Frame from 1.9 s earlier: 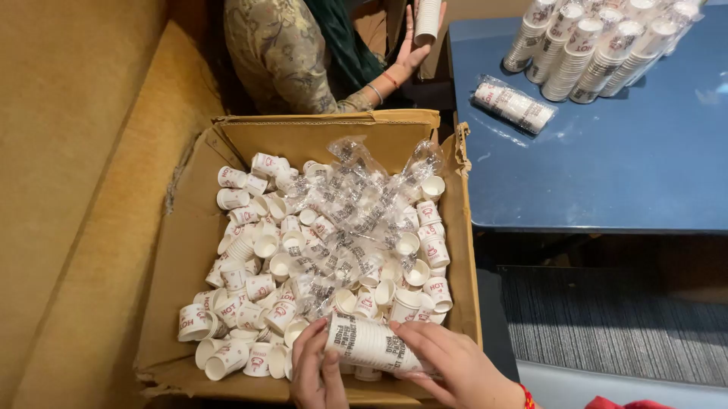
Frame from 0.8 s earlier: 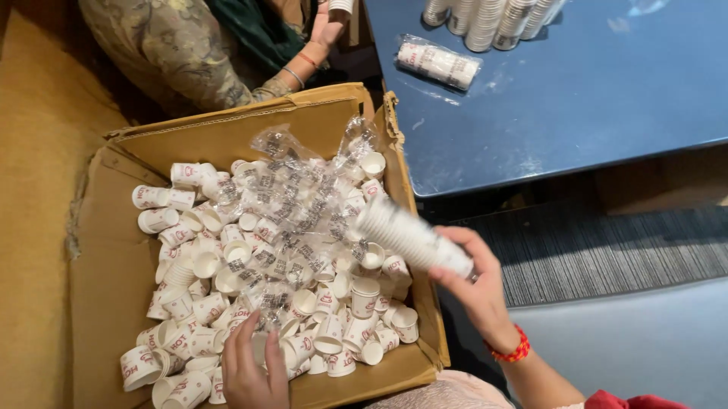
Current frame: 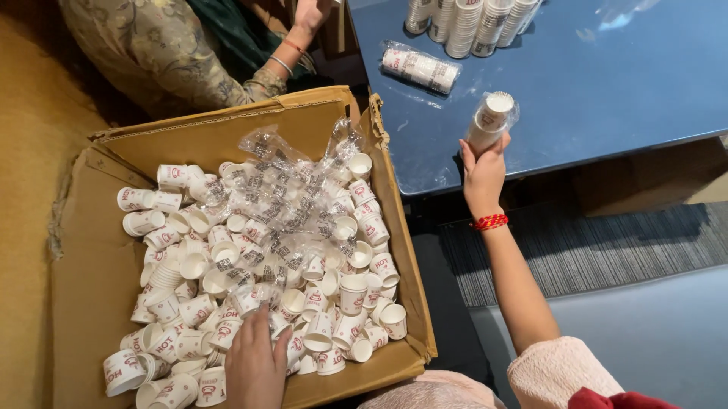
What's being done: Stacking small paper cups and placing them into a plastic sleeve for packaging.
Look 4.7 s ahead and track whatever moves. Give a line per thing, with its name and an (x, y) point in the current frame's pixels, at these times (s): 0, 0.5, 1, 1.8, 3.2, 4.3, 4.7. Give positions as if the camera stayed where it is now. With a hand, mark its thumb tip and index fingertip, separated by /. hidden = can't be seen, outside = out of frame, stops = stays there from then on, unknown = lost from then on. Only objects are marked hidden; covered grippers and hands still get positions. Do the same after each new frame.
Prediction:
plastic-wrapped stack of paper cups: (489, 125) (503, 65) (503, 65) (529, 69) (504, 93) stops
left hand: (287, 330)/(262, 306) (287, 328)/(262, 304) (285, 327)/(261, 303) (283, 332)/(258, 308) (288, 329)/(264, 307) (263, 332)/(239, 309) (278, 335)/(251, 311)
right hand: (463, 140)/(501, 127) (472, 118)/(508, 103) (492, 98)/(543, 90) (511, 78)/(558, 55) (479, 177)/(495, 155) (362, 228)/(365, 219) (366, 249)/(363, 237)

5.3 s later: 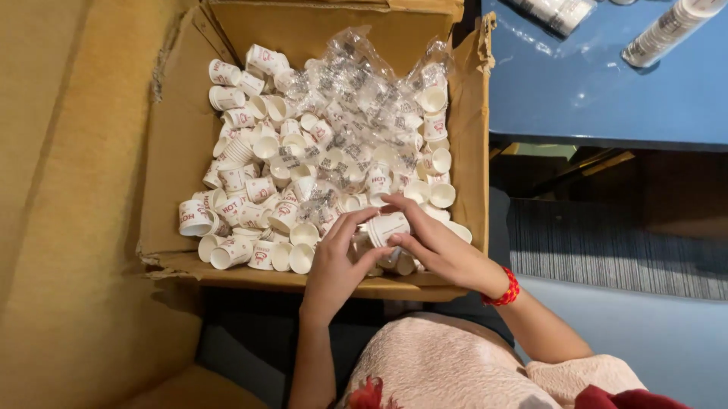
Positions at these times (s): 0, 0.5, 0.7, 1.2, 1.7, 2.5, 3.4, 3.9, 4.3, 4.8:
stack of white paper cups: (387, 229) (362, 228) (370, 239) (365, 239) (358, 231) (376, 237) (343, 219) (368, 229) (336, 210) (356, 215)
white paper cup: hidden hidden (416, 214) (393, 218) hidden hidden hidden hidden hidden hidden
left hand: (389, 248)/(376, 209) (369, 246)/(362, 210) (382, 257)/(375, 219) (382, 261)/(366, 220) (366, 250)/(349, 215) (385, 259)/(369, 223) (355, 237)/(327, 203) (382, 250)/(371, 206) (352, 227)/(325, 192) (364, 233)/(345, 193)
right hand: (394, 236)/(385, 199) (440, 256)/(433, 236) (408, 231)/(423, 194) (391, 239)/(389, 205) (424, 226)/(448, 175) (432, 213)/(428, 184) (377, 262)/(357, 243) (431, 230)/(412, 203) (409, 261)/(374, 240) (402, 230)/(404, 203)

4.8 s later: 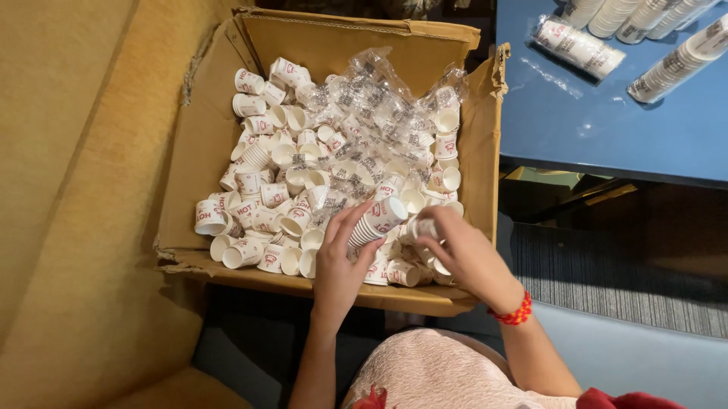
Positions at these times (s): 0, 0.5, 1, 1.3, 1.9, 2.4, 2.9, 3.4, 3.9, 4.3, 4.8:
stack of white paper cups: (377, 223) (394, 246) (380, 231) (376, 228) (381, 238) (379, 241) (370, 226) (380, 239) (367, 228) (379, 227) (379, 221)
white paper cup: hidden hidden hidden hidden (417, 193) (409, 213) hidden hidden hidden hidden hidden
left hand: (382, 241)/(368, 201) (393, 270)/(389, 219) (394, 244)/(376, 207) (391, 238)/(370, 208) (395, 252)/(378, 217) (399, 250)/(385, 214) (385, 236)/(364, 207) (395, 249)/(378, 212) (379, 244)/(356, 209) (392, 240)/(369, 208) (390, 233)/(369, 202)
right hand: (419, 241)/(422, 215) (403, 280)/(406, 202) (433, 244)/(412, 212) (447, 239)/(425, 218) (428, 192)/(423, 180) (410, 220)/(407, 195) (422, 222)/(413, 214) (420, 191)/(401, 179) (406, 246)/(391, 226) (417, 214)/(418, 198) (416, 210)/(396, 174)

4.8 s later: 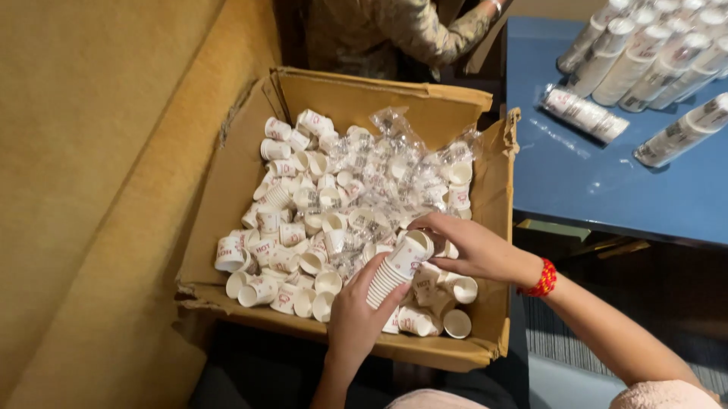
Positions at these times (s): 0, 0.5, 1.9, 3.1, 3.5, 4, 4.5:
stack of white paper cups: (395, 273) (386, 269) (417, 282) (417, 295) stops
left hand: (406, 285)/(386, 254) (391, 281)/(376, 248) (406, 284)/(411, 270) (404, 284)/(402, 254) (402, 288)/(399, 254) (402, 290)/(397, 257) (412, 302)/(404, 258)
right hand: (431, 264)/(412, 229) (425, 261)/(398, 224) (418, 314)/(434, 263) (416, 312)/(428, 260) (416, 312)/(428, 261) (416, 316)/(429, 264) (417, 318)/(430, 267)

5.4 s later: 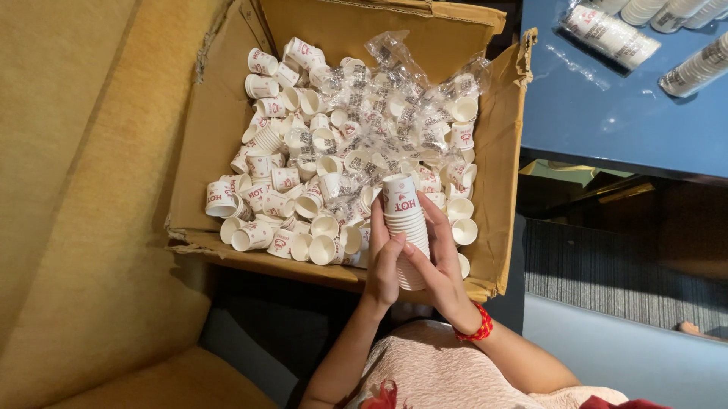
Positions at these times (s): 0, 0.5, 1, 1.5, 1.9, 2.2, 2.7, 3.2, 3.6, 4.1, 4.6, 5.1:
left hand: (401, 236)/(386, 190) (401, 242)/(386, 190) (392, 223)/(387, 188) (391, 218)/(385, 190) (390, 218)/(387, 190) (389, 217)/(387, 189) stops
right hand: (406, 246)/(421, 196) (407, 247)/(421, 196) (414, 244)/(420, 196) (413, 245)/(417, 196) (412, 248)/(416, 194) (413, 252)/(415, 195) (413, 254)/(413, 194) (418, 263)/(412, 194) (421, 269)/(412, 195) (419, 273)/(412, 195) stops

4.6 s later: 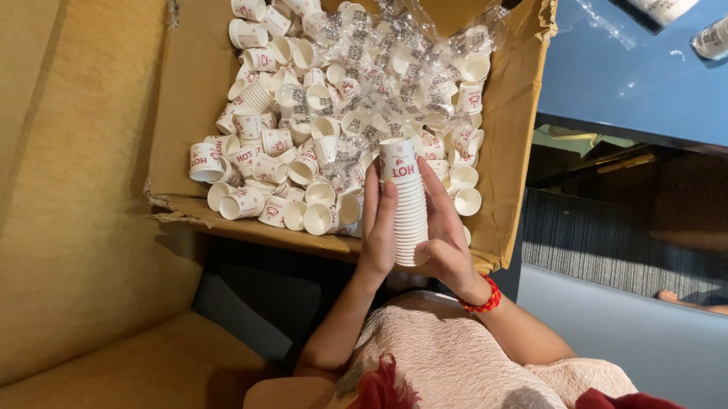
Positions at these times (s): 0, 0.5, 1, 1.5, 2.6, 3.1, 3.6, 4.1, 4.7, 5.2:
stack of white paper cups: (405, 202) (404, 200) (404, 201) (403, 202) (447, 204) (503, 218) (500, 224) (471, 254) (505, 267) (544, 273)
clear plastic sleeve: hidden hidden hidden hidden hidden (384, 115) (396, 95) (440, 152) (481, 175) (490, 195)
left hand: (387, 184)/(387, 155) (386, 184)/(386, 153) (385, 184)/(384, 154) (383, 183)/(387, 152) (419, 196)/(417, 160) (339, 138)/(338, 109) (378, 90)/(375, 85) (423, 164)/(411, 160) (485, 192)/(490, 178) (502, 204)/(500, 199)
right hand: (425, 250)/(419, 160) (424, 250)/(418, 159) (422, 252)/(419, 160) (420, 259)/(416, 159) (458, 199)/(461, 156) (525, 202)/(510, 170) (519, 207)/(505, 174) (479, 248)/(462, 203) (508, 266)/(495, 221) (550, 275)/(548, 225)

